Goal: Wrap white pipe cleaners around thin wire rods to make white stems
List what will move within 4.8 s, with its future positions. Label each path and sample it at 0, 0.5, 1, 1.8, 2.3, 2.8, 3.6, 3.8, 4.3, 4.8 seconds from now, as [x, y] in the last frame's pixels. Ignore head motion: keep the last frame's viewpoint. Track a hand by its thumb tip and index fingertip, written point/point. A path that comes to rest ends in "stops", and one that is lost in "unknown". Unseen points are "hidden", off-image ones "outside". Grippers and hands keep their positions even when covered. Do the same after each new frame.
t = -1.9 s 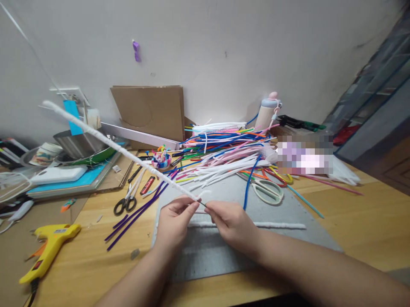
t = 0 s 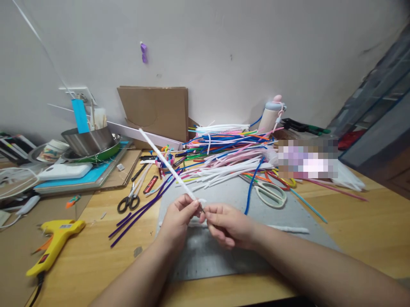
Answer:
wire rod wrapped in white pipe cleaner: [173, 172] [148, 158] [165, 168] [150, 169] [161, 166] [162, 167] [168, 168] [169, 167] [155, 165] [169, 170]
left hand: [201, 203]/[199, 208] [200, 202]/[199, 204] [202, 204]/[203, 207] [202, 203]/[199, 212] [201, 201]/[202, 207] [204, 204]/[204, 211] [201, 203]/[198, 217] [198, 202]/[197, 216] [199, 198]/[200, 209] [200, 202]/[202, 207]
right hand: [204, 216]/[202, 222] [210, 214]/[211, 223] [207, 218]/[209, 228] [206, 216]/[215, 226] [208, 214]/[217, 224] [207, 215]/[214, 225] [205, 220]/[212, 227] [204, 221]/[211, 227] [206, 209]/[204, 217] [207, 214]/[205, 218]

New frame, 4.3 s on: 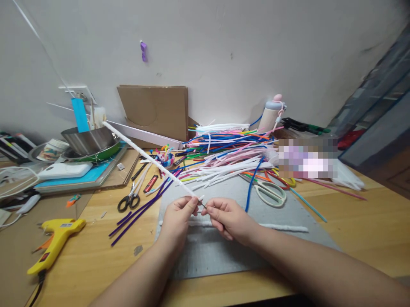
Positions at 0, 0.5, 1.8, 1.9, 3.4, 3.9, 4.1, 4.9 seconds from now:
wire rod wrapped in white pipe cleaner: [155, 164] [169, 168] [175, 155] [176, 156] [179, 134] [175, 137] [173, 139] [193, 162]
white pipe cleaner: hidden hidden hidden hidden hidden [233, 171] [237, 167] [231, 185]
left hand: [199, 197]/[201, 207] [200, 200]/[202, 205] [205, 205]/[200, 215] [206, 203]/[204, 213] [190, 192]/[192, 203] [187, 190]/[188, 200] [186, 190]/[188, 199] [198, 197]/[200, 202]
right hand: [206, 207]/[204, 215] [207, 212]/[205, 216] [204, 211]/[208, 226] [206, 207]/[208, 221] [223, 181]/[218, 178] [218, 172]/[216, 174] [215, 166]/[212, 169] [207, 200]/[208, 201]

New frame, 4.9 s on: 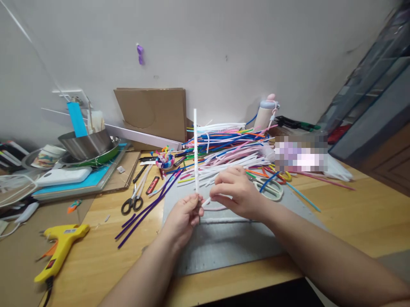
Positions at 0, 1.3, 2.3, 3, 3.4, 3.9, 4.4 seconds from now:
wire rod wrapped in white pipe cleaner: [196, 162] [217, 168] [226, 160] [234, 136] [244, 134] [235, 132] [223, 143]
white pipe cleaner: [234, 182] [242, 173] [244, 171] [194, 162] [185, 190] [221, 199] [256, 184]
left hand: [202, 195]/[204, 200] [210, 200]/[212, 209] [205, 204]/[206, 211] [206, 201]/[203, 207] [215, 212]/[209, 219] [213, 210]/[209, 216] [207, 202]/[205, 205]
right hand: [212, 196]/[212, 198] [211, 198]/[215, 200] [214, 199]/[211, 199] [232, 197]/[223, 203] [212, 202]/[202, 203] [214, 203]/[207, 206] [212, 205]/[211, 207]

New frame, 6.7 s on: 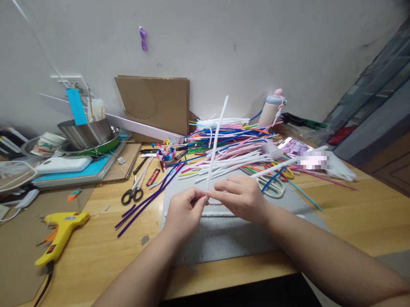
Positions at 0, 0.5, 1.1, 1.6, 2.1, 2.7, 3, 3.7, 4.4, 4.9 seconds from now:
wire rod wrapped in white pipe cleaner: [263, 174] [254, 171] [286, 187] [363, 209] [292, 187] [304, 220] [341, 223] [326, 238] [360, 221] [367, 235]
white pipe cleaner: [216, 143] [217, 168] [223, 171] [245, 283] [168, 196] [194, 201] [175, 222] [228, 231] [203, 211] [213, 236]
left hand: [206, 198]/[208, 202] [206, 201]/[210, 201] [209, 197]/[217, 194] [254, 150]/[234, 126] [238, 193]/[238, 199] [246, 213]/[252, 218] [245, 225]/[252, 222] [261, 235]/[258, 247] [255, 233]/[258, 239] [266, 248]/[265, 256]
right hand: [216, 196]/[208, 195] [214, 194]/[213, 196] [229, 195]/[222, 200] [289, 132]/[285, 146] [245, 190]/[247, 198] [263, 216]/[260, 225] [259, 211]/[248, 211] [277, 257]/[270, 264] [281, 255]/[270, 262] [271, 222]/[255, 217]

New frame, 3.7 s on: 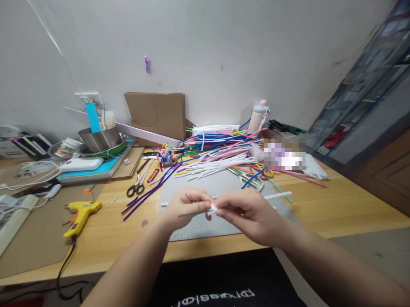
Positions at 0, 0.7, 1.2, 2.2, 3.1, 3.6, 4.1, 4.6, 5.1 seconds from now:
wire rod wrapped in white pipe cleaner: [247, 202] [268, 193] [277, 203] [271, 203] [256, 211] [284, 206] [297, 212] [281, 209] [274, 210]
white pipe cleaner: [195, 203] [178, 188] [187, 208] [178, 190] [188, 200] [177, 204] [193, 214] [199, 212] [201, 211]
left hand: [214, 204]/[214, 214] [208, 201]/[211, 206] [219, 214]/[220, 220] [207, 205]/[210, 211] [212, 211]/[215, 219] [212, 208]/[211, 212] [219, 214]/[217, 222] [218, 216]/[221, 220] [217, 218]/[219, 223]
right hand: [218, 213]/[216, 219] [223, 214]/[219, 221] [226, 199]/[217, 198] [222, 216]/[215, 220] [222, 222]/[216, 224] [226, 211]/[216, 212] [229, 202]/[217, 200] [230, 201]/[218, 197] [230, 203]/[218, 202]

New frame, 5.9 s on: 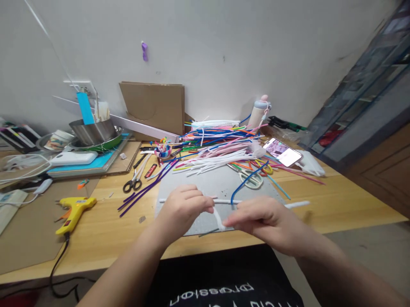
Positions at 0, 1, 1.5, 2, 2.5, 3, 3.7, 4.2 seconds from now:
wire rod wrapped in white pipe cleaner: [263, 213] [283, 209] [303, 209] [299, 206] [271, 212] [273, 211] [298, 210] [274, 216]
white pipe cleaner: [212, 210] [222, 214] [221, 209] [218, 215] [216, 219] [217, 217] [219, 201] [222, 211]
left hand: [211, 207]/[214, 212] [221, 217]/[222, 224] [217, 212]/[218, 218] [214, 211]/[215, 214] [210, 209]/[212, 211] [210, 207]/[211, 214] [213, 203]/[215, 203] [215, 216]/[218, 212]
right hand: [233, 223]/[222, 226] [243, 203]/[231, 202] [243, 204]/[232, 203] [240, 214]/[228, 216] [240, 218]/[228, 219] [241, 216]/[230, 218] [238, 201]/[225, 200] [227, 212]/[227, 221]

